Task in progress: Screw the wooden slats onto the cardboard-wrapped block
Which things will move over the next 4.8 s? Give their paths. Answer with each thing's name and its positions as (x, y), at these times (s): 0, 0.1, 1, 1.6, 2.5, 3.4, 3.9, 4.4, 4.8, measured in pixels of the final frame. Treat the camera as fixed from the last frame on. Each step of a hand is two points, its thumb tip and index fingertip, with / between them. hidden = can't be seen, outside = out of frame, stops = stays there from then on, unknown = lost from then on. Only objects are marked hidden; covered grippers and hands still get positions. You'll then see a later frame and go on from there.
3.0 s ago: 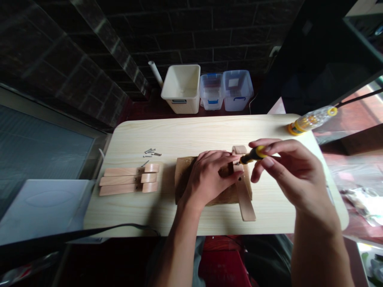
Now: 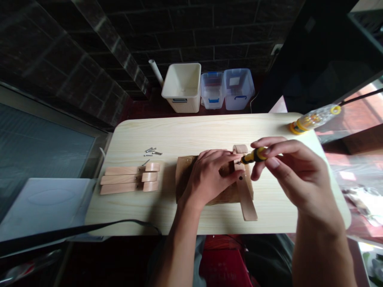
yellow and black screwdriver: (254, 155) (254, 155) (254, 155) (254, 154) (255, 153) (253, 151) (255, 153) (266, 204) (266, 261)
brown block with attached wooden slat: (214, 179) (214, 179) (215, 179) (215, 179) (215, 180) (214, 178) (214, 181) (214, 200) (212, 230)
left hand: (242, 172)/(241, 159) (241, 172)/(241, 159) (242, 171)/(242, 160) (241, 171)/(242, 160) (242, 170)/(242, 158) (241, 169)/(241, 158) (241, 171)/(242, 160) (245, 191)/(243, 182) (243, 218)/(242, 202)
right hand: (266, 163)/(265, 158) (267, 163)/(264, 157) (268, 162)/(265, 158) (266, 162)/(263, 158) (267, 163)/(265, 158) (264, 154)/(261, 150) (266, 154)/(259, 145) (278, 215)/(258, 192) (292, 281)/(254, 249)

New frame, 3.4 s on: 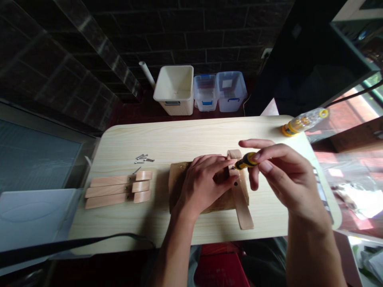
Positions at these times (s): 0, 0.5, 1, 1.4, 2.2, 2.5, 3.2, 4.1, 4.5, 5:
yellow and black screwdriver: (247, 161) (249, 164) (262, 222) (264, 283) outside outside outside outside outside outside
brown block with attached wooden slat: (209, 187) (209, 190) (209, 210) (208, 243) (204, 274) (204, 279) (205, 283) (205, 277) (206, 280) (205, 276)
left hand: (236, 176)/(235, 164) (236, 177)/(236, 166) (241, 199)/(238, 189) (239, 228)/(238, 211) (239, 259)/(238, 241) (240, 264)/(239, 244) (240, 269)/(240, 248) (240, 263)/(238, 243) (240, 265)/(239, 245) (240, 260)/(239, 241)
right hand: (258, 165)/(255, 162) (260, 164)/(252, 156) (274, 234)/(253, 207) outside/(251, 269) outside outside outside outside outside/(266, 283) outside/(260, 277)

